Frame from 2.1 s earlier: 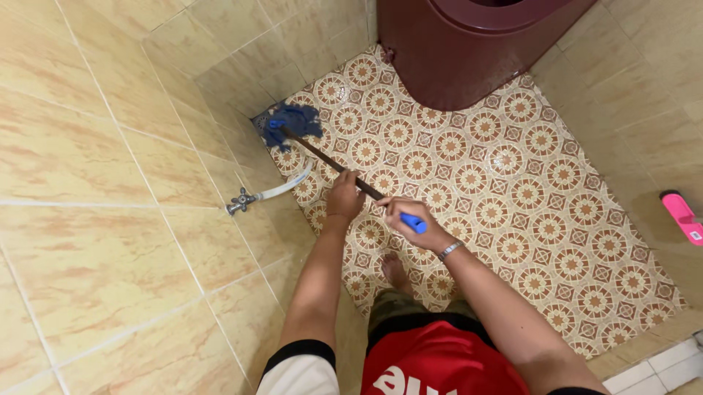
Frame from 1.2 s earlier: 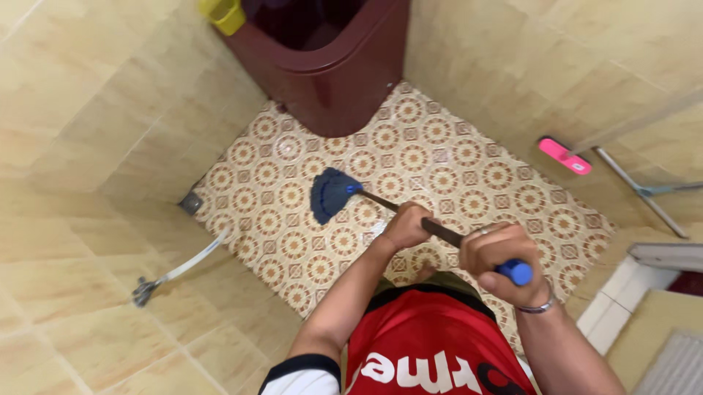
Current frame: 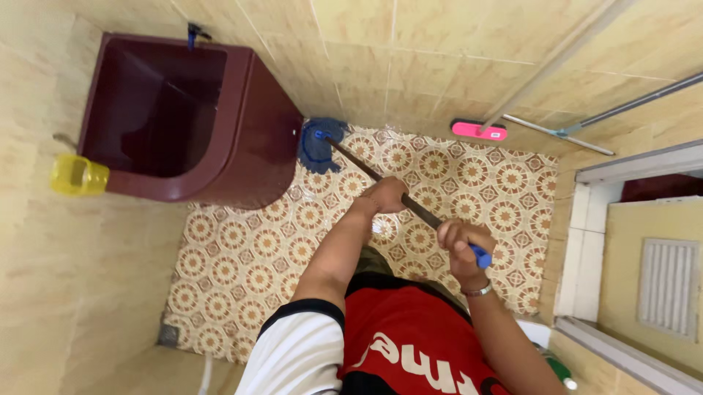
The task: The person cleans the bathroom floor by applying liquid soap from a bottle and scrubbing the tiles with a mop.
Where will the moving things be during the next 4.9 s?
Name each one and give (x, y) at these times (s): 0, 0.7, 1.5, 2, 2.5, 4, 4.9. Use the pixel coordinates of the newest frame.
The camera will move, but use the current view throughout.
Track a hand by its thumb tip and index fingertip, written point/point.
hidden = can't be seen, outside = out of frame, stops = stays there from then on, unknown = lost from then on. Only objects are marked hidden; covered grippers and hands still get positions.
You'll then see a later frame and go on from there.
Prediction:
blue string mop with dark handle: (366, 169) (365, 192) (537, 387) (586, 286) (574, 280) (305, 394) outside
left hand: (404, 207)/(399, 205) (407, 248)/(405, 248) outside (513, 313)/(512, 313) (500, 311)/(499, 309) (275, 369)/(273, 359) outside
right hand: (458, 244)/(459, 254) (454, 319)/(455, 331) outside outside outside outside outside

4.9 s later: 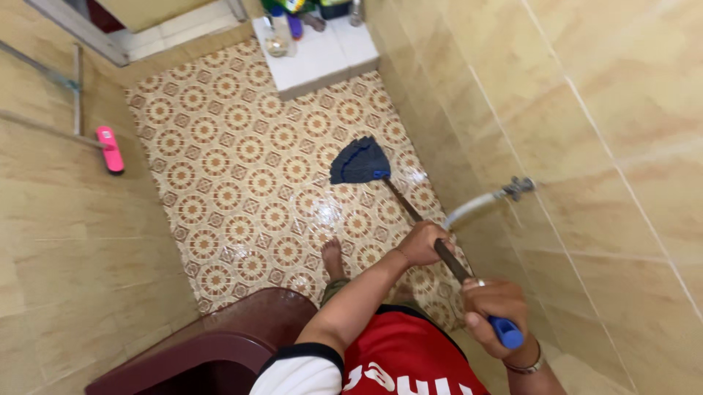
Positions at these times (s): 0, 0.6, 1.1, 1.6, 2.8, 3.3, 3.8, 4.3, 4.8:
blue string mop with dark handle: (408, 205) (469, 198) (420, 151) (350, 132) (75, 38) (21, 25) (66, 69) (69, 95) (57, 52)
left hand: (450, 246)/(436, 249) (491, 258)/(488, 251) (445, 213)/(436, 209) (401, 178)/(402, 174) (171, 74)/(169, 80) (124, 82)/(106, 72) (181, 153)/(175, 148) (168, 162)/(163, 156) (153, 134)/(152, 129)
right hand: (468, 313)/(488, 323) (588, 346)/(585, 347) (491, 270)/(489, 280) (445, 197)/(448, 215) (72, 19)/(101, 26) (65, 52)/(80, 55) (107, 113)/(120, 103) (102, 130)/(133, 134) (86, 61)/(122, 78)

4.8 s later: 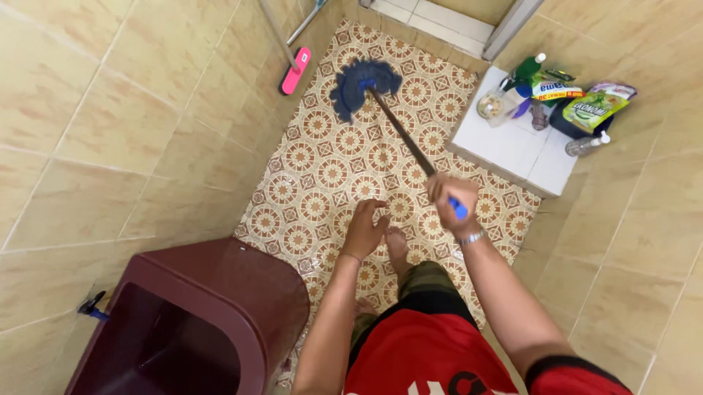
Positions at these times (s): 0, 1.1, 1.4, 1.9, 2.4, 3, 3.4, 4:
blue string mop with dark handle: (404, 135) (376, 223) (358, 299) (357, 253) (344, 176) (392, 336) outside (475, 285)
left hand: (385, 215)/(383, 203) (353, 283)/(351, 269) (347, 301)/(346, 285) (349, 307)/(348, 293) (326, 303)/(324, 291) (359, 327)/(359, 314) (403, 364)/(402, 348) (410, 331)/(409, 317)
right hand: (436, 187)/(438, 204) (389, 275)/(395, 285) (371, 365)/(384, 370) (356, 315)/(368, 324) (342, 231)/(351, 238) (383, 389)/outside outside (447, 337)/(455, 348)

